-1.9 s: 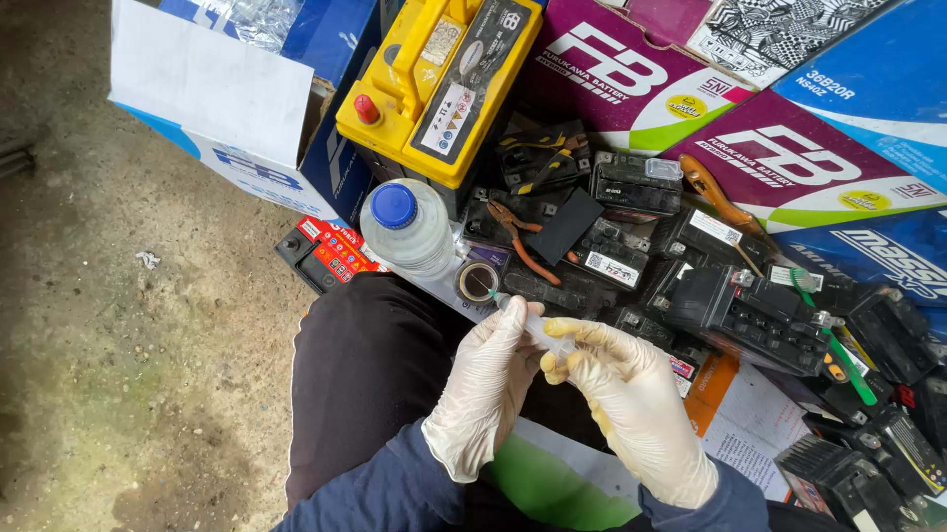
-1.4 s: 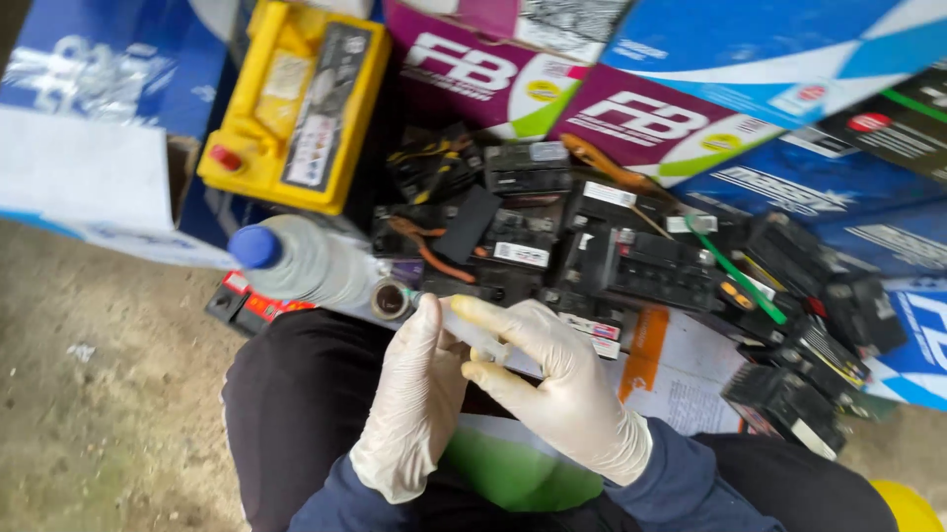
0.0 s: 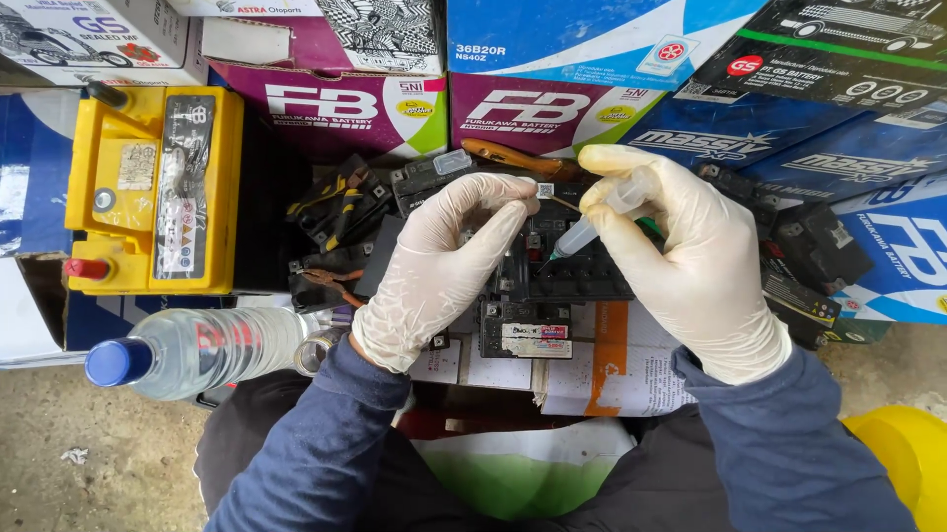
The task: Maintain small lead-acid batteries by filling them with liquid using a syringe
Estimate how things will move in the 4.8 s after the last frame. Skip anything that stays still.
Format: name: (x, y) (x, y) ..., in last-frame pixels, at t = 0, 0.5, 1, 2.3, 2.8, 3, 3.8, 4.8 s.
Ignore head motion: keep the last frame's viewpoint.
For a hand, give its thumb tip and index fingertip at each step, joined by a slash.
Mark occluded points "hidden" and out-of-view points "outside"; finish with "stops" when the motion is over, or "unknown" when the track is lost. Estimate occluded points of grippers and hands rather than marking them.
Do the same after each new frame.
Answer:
clear plastic syringe with green needle hub: (601, 217) (567, 235) (559, 227) (561, 233) (566, 223) (566, 220) stops
left hand: (520, 210)/(531, 193) (566, 265)/(581, 232) (552, 266)/(573, 237) (553, 269)/(575, 242) (560, 251)/(582, 237) (564, 248)/(584, 243) (564, 242)/(581, 235) (564, 249)/(584, 243)
right hand: (600, 201)/(596, 161) (557, 229)/(554, 195) (570, 211)/(534, 195) (571, 216)/(541, 203) (581, 206)/(547, 182) (581, 197)/(546, 183) (585, 178)/(551, 171) (577, 171)/(559, 165)

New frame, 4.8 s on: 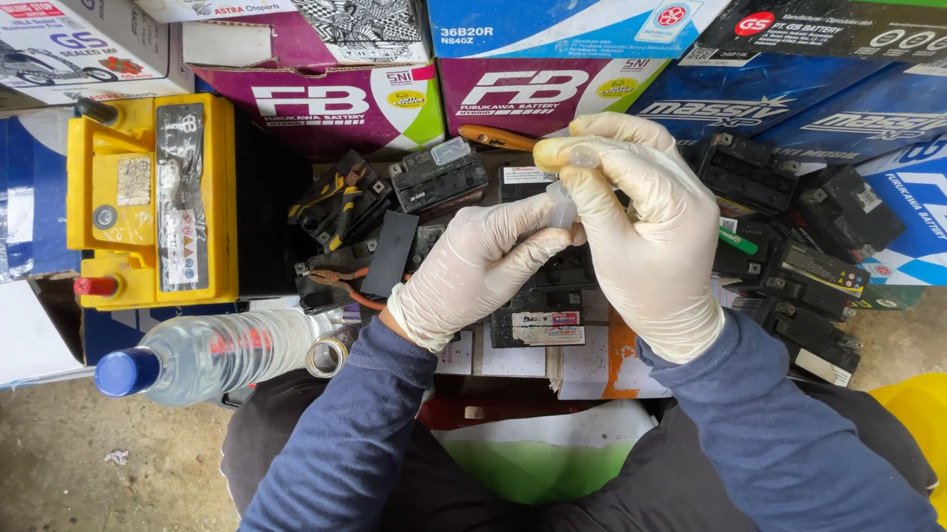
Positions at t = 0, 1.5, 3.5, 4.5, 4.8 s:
clear plastic syringe with green needle hub: (564, 201) (566, 206) (575, 210) (587, 204) (593, 201)
left hand: (566, 238)/(587, 230) (564, 241)/(582, 235) (568, 196)/(576, 231) stops
right hand: (573, 155)/(554, 151) (572, 164)/(551, 155) (583, 175)/(554, 155) (595, 157)/(574, 149) (598, 153)/(580, 142)

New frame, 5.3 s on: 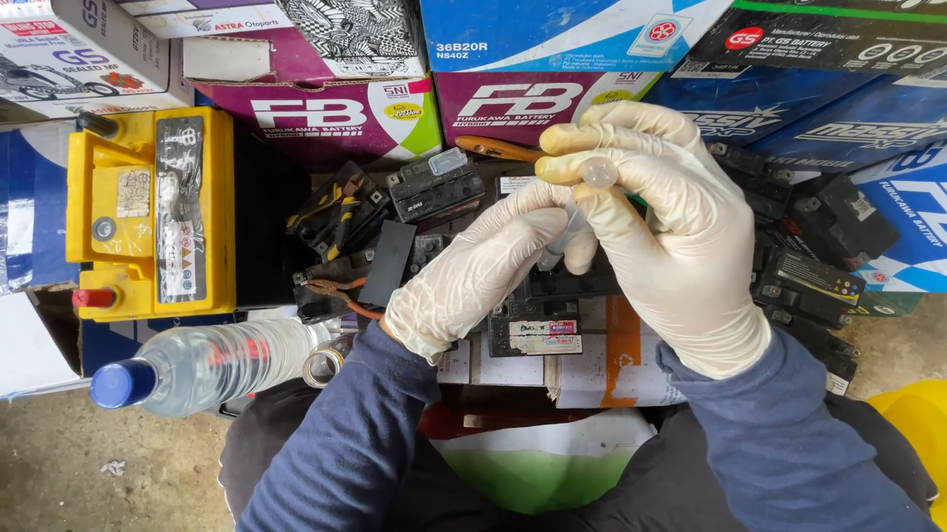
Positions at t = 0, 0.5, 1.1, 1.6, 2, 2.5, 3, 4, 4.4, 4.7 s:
clear plastic syringe with green needle hub: (574, 219) (588, 217) (621, 210) (727, 227) (590, 365) (406, 436) (392, 439) (378, 418) (377, 413) (373, 407)
left hand: (560, 214)/(576, 248) (572, 218)/(588, 255) (587, 223)/(629, 250) (520, 329)/(530, 268) (477, 419)/(514, 355) (377, 414)/(411, 393) (379, 407)/(414, 393) (352, 397)/(385, 381) (347, 396)/(385, 379) (345, 394)/(382, 378)
right hand: (579, 180)/(562, 170) (604, 173)/(576, 157) (663, 178)/(622, 145) (859, 209)/(840, 145) (697, 382)/(686, 341) outside/(420, 390) outside/(371, 420) (377, 471)/(372, 393) (374, 450)/(364, 387) (389, 431)/(371, 391)

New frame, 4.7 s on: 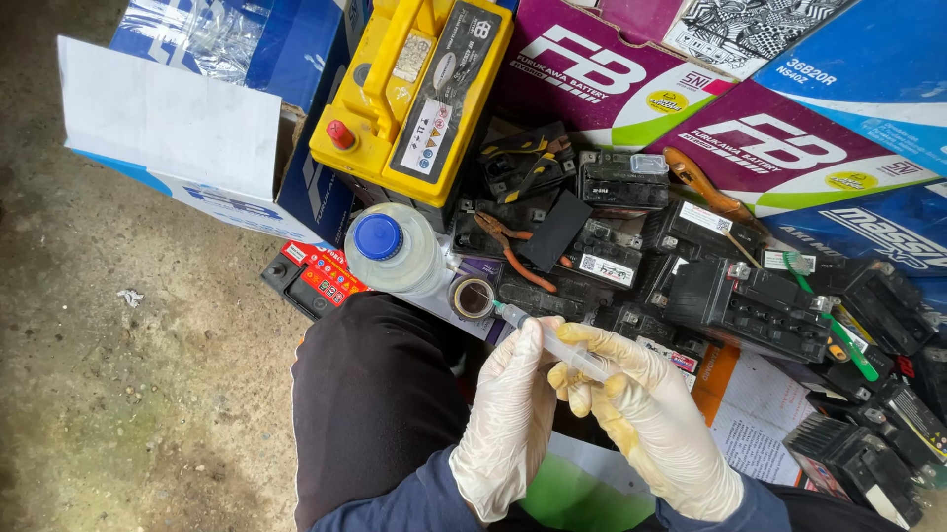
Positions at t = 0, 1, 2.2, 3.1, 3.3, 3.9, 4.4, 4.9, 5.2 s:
clear plastic syringe with green needle hub: (565, 350) (631, 396) (929, 292) (873, 284) (874, 284) (869, 276) (870, 272) (875, 259) (869, 255)
left hand: (530, 326)/(567, 328) (608, 363)/(647, 378) (874, 253)/(889, 235) (844, 309)/(847, 298) (843, 311)/(863, 291) (838, 303)/(854, 290) (842, 301)/(858, 289) (861, 290)/(862, 288) (847, 286)/(877, 265)
right hand: (620, 378)/(561, 334) (630, 428)/(656, 385) (940, 290)/outside (915, 278)/(890, 248) (912, 278)/(887, 252) (911, 264)/(881, 240) (909, 260)/(888, 235) (919, 236)/(889, 219) (924, 228)/(889, 209)

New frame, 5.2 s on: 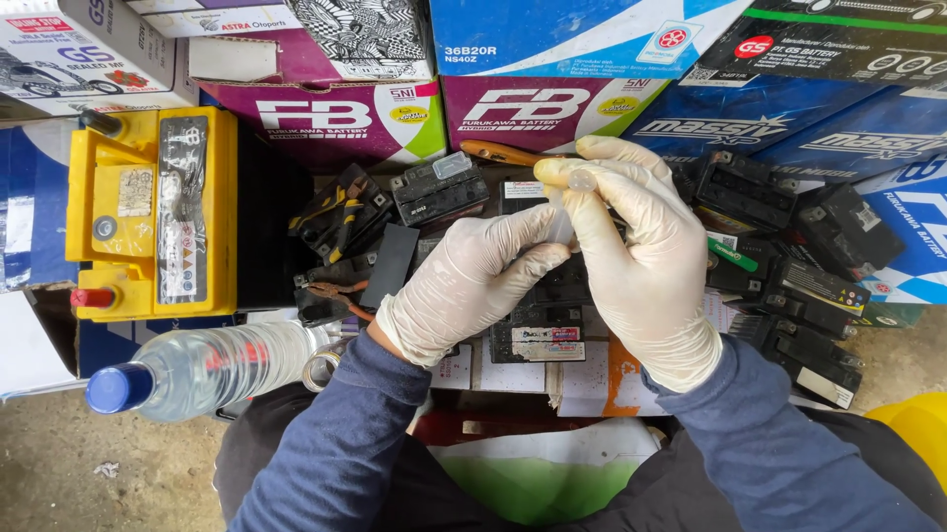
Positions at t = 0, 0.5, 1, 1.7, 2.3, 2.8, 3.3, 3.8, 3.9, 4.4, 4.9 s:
clear plastic syringe with green needle hub: (564, 216) (570, 215) (572, 219) (570, 226) (574, 229) (577, 227) (583, 226) (606, 224) (612, 222) (633, 219) (637, 214)
left hand: (563, 251)/(589, 215) (568, 259)/(589, 235) (566, 260)/(582, 248) (563, 232)/(589, 223) (561, 214)/(559, 251) (579, 210)/(594, 230) (574, 211)/(574, 256) (585, 224)/(614, 248) (590, 224)/(596, 263) (593, 235)/(642, 241) (599, 233)/(650, 243)
right hand: (580, 177)/(552, 169) (586, 171)/(567, 156) (586, 175)/(563, 172) (582, 180)/(564, 167) (585, 185)/(570, 171) (589, 195)/(559, 165) (596, 185)/(567, 169) (617, 182)/(594, 160) (628, 177)/(598, 157) (672, 171)/(634, 153) (677, 159)/(653, 127)

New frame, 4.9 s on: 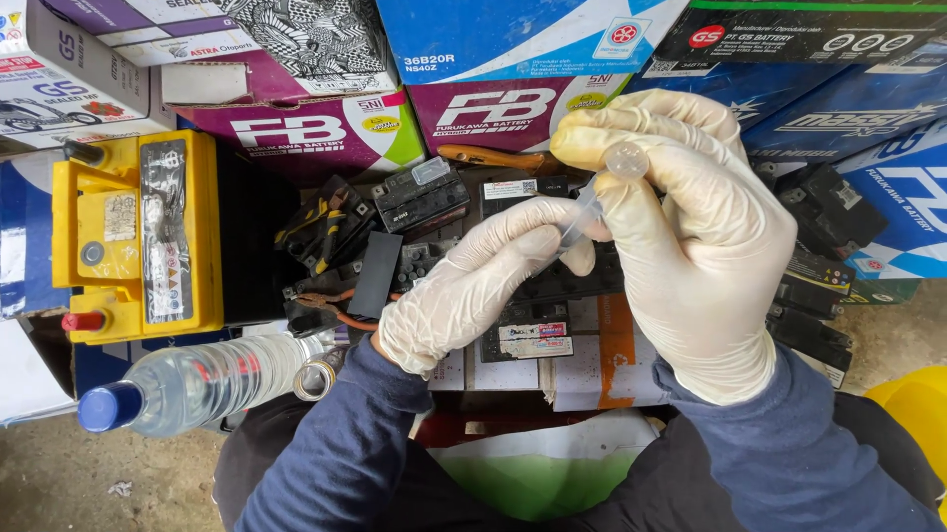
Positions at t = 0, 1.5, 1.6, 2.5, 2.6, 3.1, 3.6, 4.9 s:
clear plastic syringe with green needle hub: (584, 213) (527, 418) (446, 473) (379, 453) (375, 453) (371, 447) (370, 443) (365, 419)
left hand: (549, 233)/(605, 240) (480, 445)/(486, 405) (439, 459)/(430, 419) (350, 432)/(382, 384) (346, 429)/(376, 389) (345, 421)/(374, 389) (339, 421)/(370, 389) (337, 420)/(376, 387)
right hand: (613, 159)/(592, 128) (536, 386)/(491, 377) outside/(432, 391) outside/(353, 435) outside/(349, 434) outside/(344, 425) (361, 517)/(345, 419) (382, 451)/(362, 408)

